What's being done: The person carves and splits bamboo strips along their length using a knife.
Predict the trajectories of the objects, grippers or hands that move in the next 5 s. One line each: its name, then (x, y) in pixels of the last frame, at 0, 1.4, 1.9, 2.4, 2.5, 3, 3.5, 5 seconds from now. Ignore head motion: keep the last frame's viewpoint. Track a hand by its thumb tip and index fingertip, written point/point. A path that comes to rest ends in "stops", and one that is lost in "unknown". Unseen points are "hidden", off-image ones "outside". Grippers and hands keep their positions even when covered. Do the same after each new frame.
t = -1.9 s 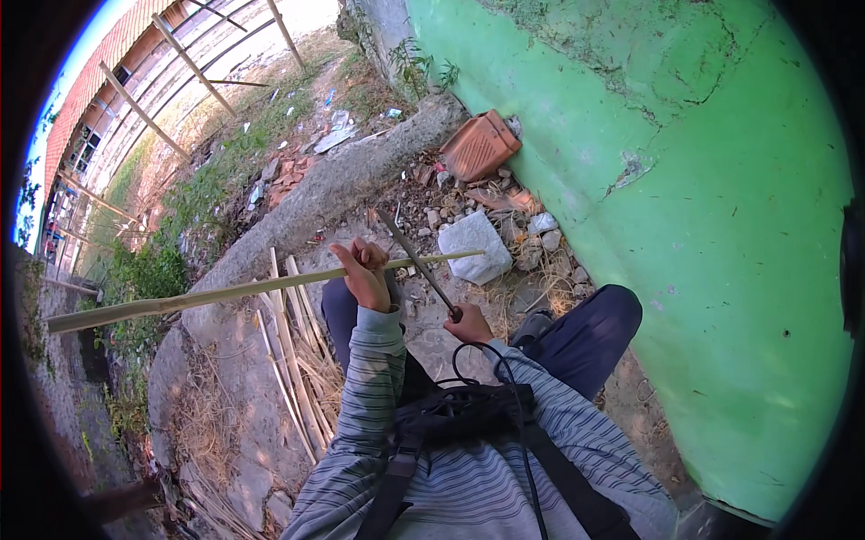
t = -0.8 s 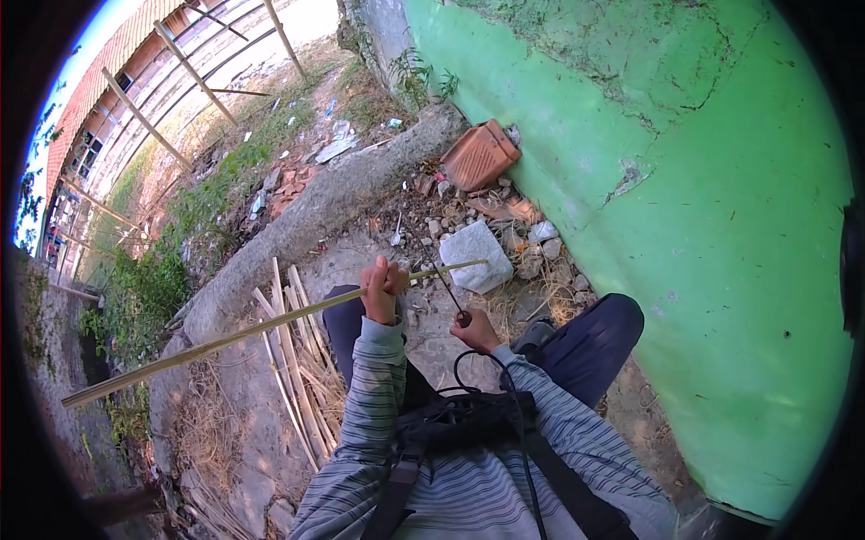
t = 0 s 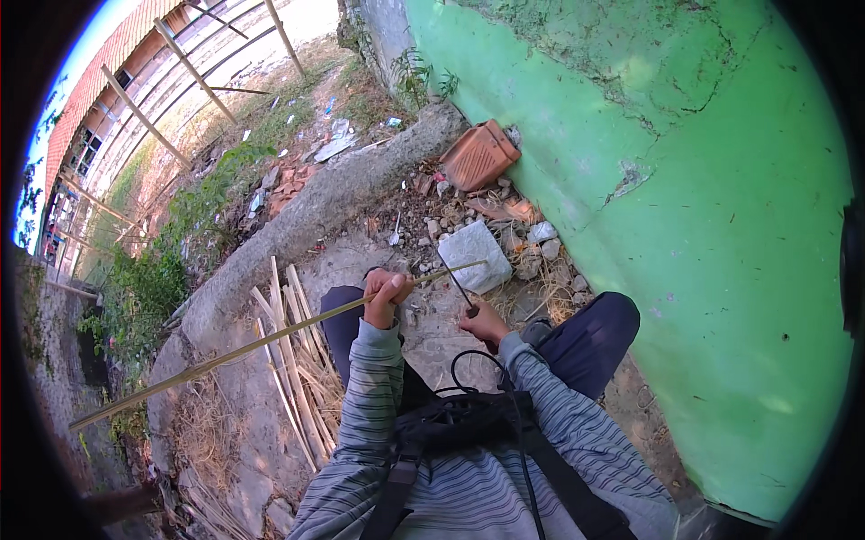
long bamboo strip: (284, 333) (278, 296) (276, 293) (276, 301) (277, 303) (284, 337) (288, 333) (280, 329)
long knife with dark handle: (459, 288) (481, 285) (443, 280) (449, 293) (450, 288) (441, 271) (434, 283) (441, 294)
left hand: (396, 278)/(384, 301) (344, 254)/(372, 274) (369, 263)/(370, 252) (374, 276)/(365, 252) (378, 278)/(366, 250) (402, 296)/(403, 270) (389, 269)/(390, 290) (371, 265)/(381, 300)
right hand: (458, 324)/(467, 324) (467, 325)/(474, 330) (451, 311)/(456, 327) (456, 307)/(453, 329) (458, 306)/(456, 328) (458, 305)/(452, 330) (452, 309)/(452, 333) (441, 331)/(449, 331)

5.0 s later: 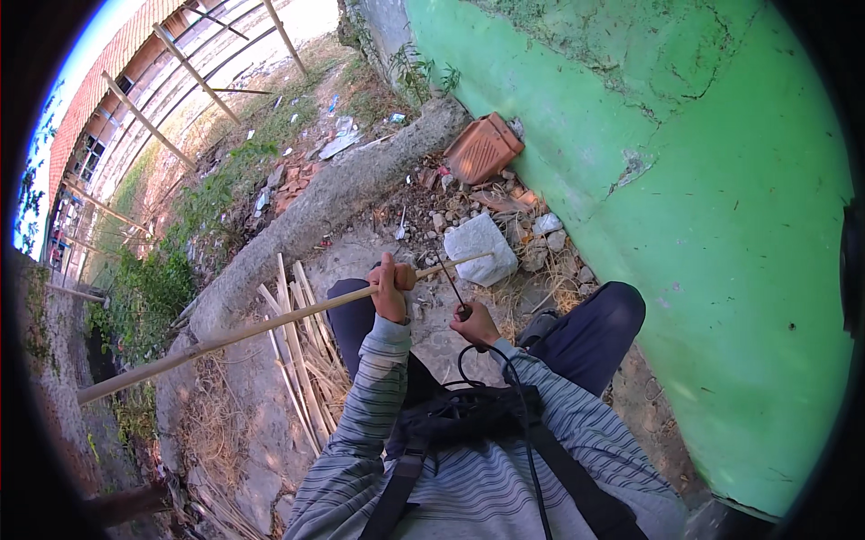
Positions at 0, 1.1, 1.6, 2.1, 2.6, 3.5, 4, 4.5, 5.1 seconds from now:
long knife with dark handle: (451, 283) (457, 276) (436, 274) (457, 274) (485, 274) (462, 282) (444, 268) (439, 268) (490, 275)
left hand: (381, 253)/(391, 288) (381, 248)/(388, 282) (374, 253)/(384, 286) (375, 254)/(385, 286) (385, 250)/(391, 282) (363, 254)/(390, 274) (355, 256)/(382, 274) (363, 255)/(385, 284) (366, 253)/(384, 283)
right hand: (451, 321)/(460, 321) (461, 314)/(468, 315) (453, 324)/(459, 322) (459, 320)/(466, 319) (481, 317)/(488, 317) (464, 306)/(464, 325) (460, 305)/(461, 324) (457, 318)/(467, 322) (478, 316)/(485, 325)

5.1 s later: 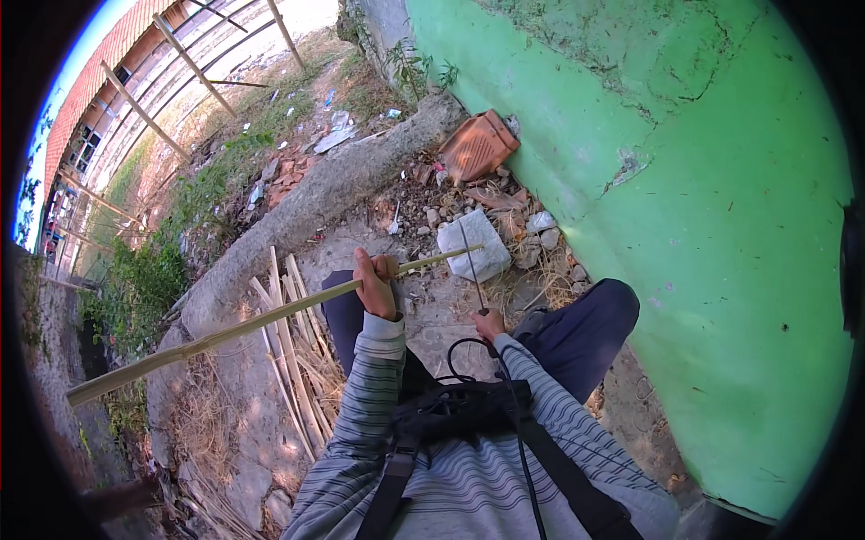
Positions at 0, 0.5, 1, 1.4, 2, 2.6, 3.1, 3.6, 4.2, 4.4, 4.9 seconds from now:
long bamboo strip: (281, 312) (272, 311) (273, 307) (273, 316) (278, 327) (293, 346) (289, 343) (290, 348) (297, 343) (292, 355) (291, 347)
long knife with dark handle: (474, 274) (443, 272) (466, 278) (444, 274) (459, 275) (445, 273) (412, 268) (403, 263) (449, 269) (411, 263) (434, 268)
left hand: (351, 253)/(369, 282) (343, 252)/(363, 281) (344, 250)/(364, 279) (349, 251)/(364, 282) (360, 255)/(371, 288) (391, 279)/(380, 303) (394, 279)/(380, 302) (399, 282)/(384, 305) (405, 279)/(389, 301) (398, 283)/(382, 306) (391, 268)/(385, 299)
right hand: (463, 316)/(471, 324) (451, 317)/(460, 323) (464, 319)/(471, 324) (454, 317)/(460, 320) (452, 312)/(459, 321) (449, 313)/(454, 318) (435, 317)/(444, 319) (436, 316)/(443, 316) (451, 305)/(457, 311) (438, 312)/(446, 314) (448, 307)/(454, 311)

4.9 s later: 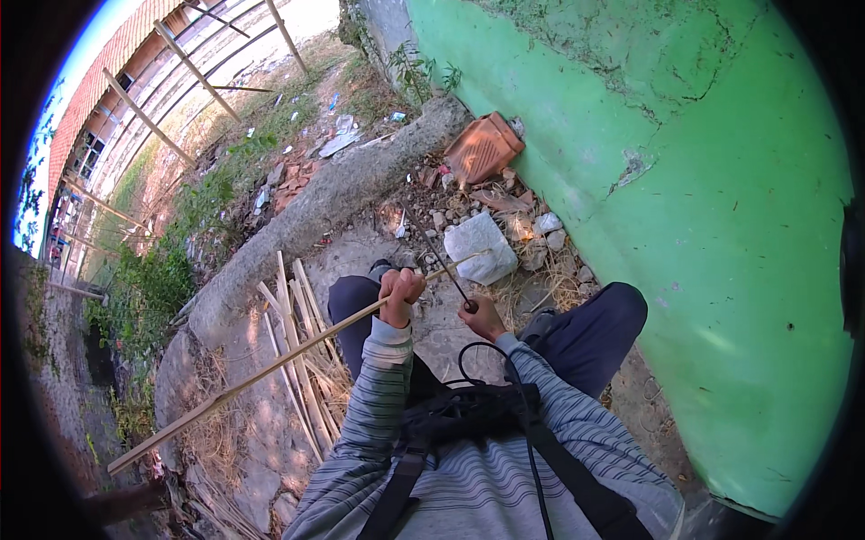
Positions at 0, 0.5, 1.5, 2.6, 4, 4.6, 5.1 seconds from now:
long bamboo strip: (303, 347) (265, 332) (271, 315) (284, 218) (264, 291) (261, 292) (268, 300)
long knife with dark handle: (446, 269) (445, 261) (489, 262) (473, 274) (431, 261) (447, 287) (421, 261)
left hand: (404, 269)/(398, 299) (321, 279)/(346, 313) (174, 324)/(210, 336) (364, 245)/(381, 241) (385, 266)/(390, 293) (388, 263)/(386, 294) (397, 269)/(393, 292)
right hand: (460, 307)/(466, 312) (463, 311)/(468, 312) (476, 294)/(480, 304) (465, 304)/(471, 319) (451, 331)/(459, 326) (448, 328)/(459, 326) (448, 323)/(458, 320)

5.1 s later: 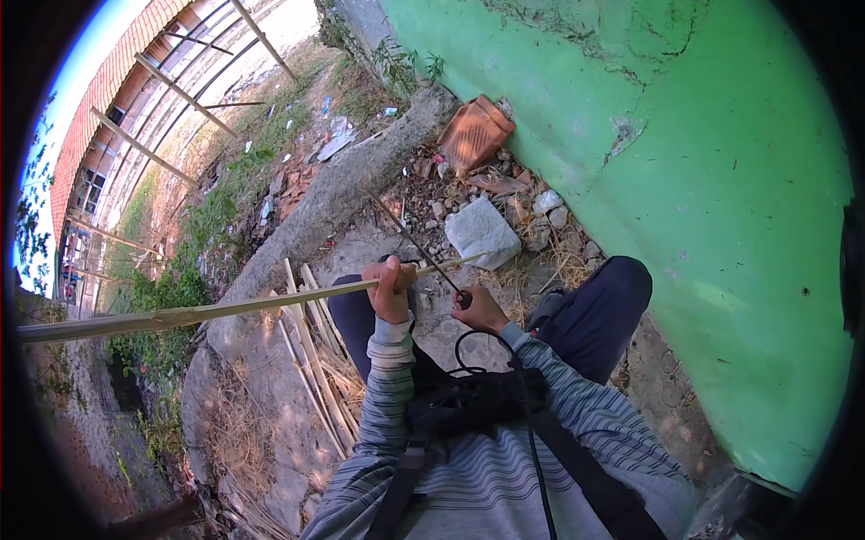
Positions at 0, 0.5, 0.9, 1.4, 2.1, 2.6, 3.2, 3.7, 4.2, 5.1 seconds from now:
long bamboo strip: (266, 304) (264, 322) (268, 328) (268, 334) (262, 303) (267, 278) (268, 283) (260, 286) (262, 283) (269, 272)
long knife with dark handle: (422, 251) (425, 252) (411, 261) (418, 257) (473, 262) (463, 270) (456, 268) (454, 270) (449, 268) (463, 256)
left hand: (390, 262)/(389, 285) (408, 273)/(402, 295) (391, 280)/(387, 295) (394, 285)/(392, 298) (390, 269)/(393, 287) (371, 266)/(393, 272) (382, 265)/(398, 275) (381, 266)/(403, 269) (380, 263)/(399, 267) (370, 253)/(389, 261)
right hand: (455, 311)/(464, 308) (459, 310)/(468, 306) (454, 317)/(462, 313) (455, 313)/(463, 310) (476, 304)/(484, 302) (460, 308)/(469, 305) (461, 304)/(471, 302) (459, 303)/(467, 303) (456, 308)/(464, 304) (465, 307)/(475, 307)

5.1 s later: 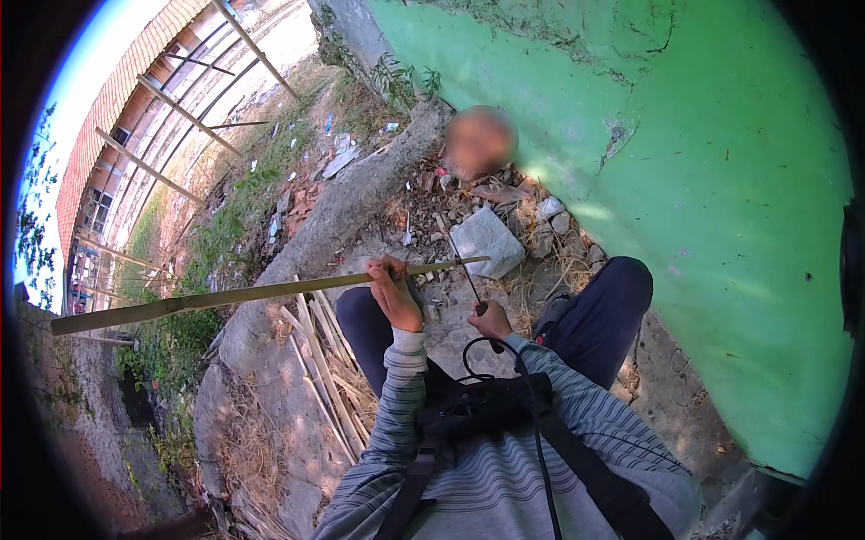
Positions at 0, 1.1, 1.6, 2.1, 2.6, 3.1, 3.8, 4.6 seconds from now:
long bamboo strip: (276, 290) (276, 306) (273, 310) (273, 322) (275, 337) (276, 333) (276, 330) (273, 299)
long knife with dark handle: (464, 267) (479, 274) (482, 268) (457, 276) (447, 279) (432, 274) (479, 266) (463, 273)
left hand: (369, 268)/(389, 275) (372, 268)/(380, 293) (383, 270)/(386, 297) (400, 286)/(395, 302) (401, 296)/(401, 300) (392, 296)/(392, 300) (388, 273)/(394, 300) (365, 275)/(386, 286)

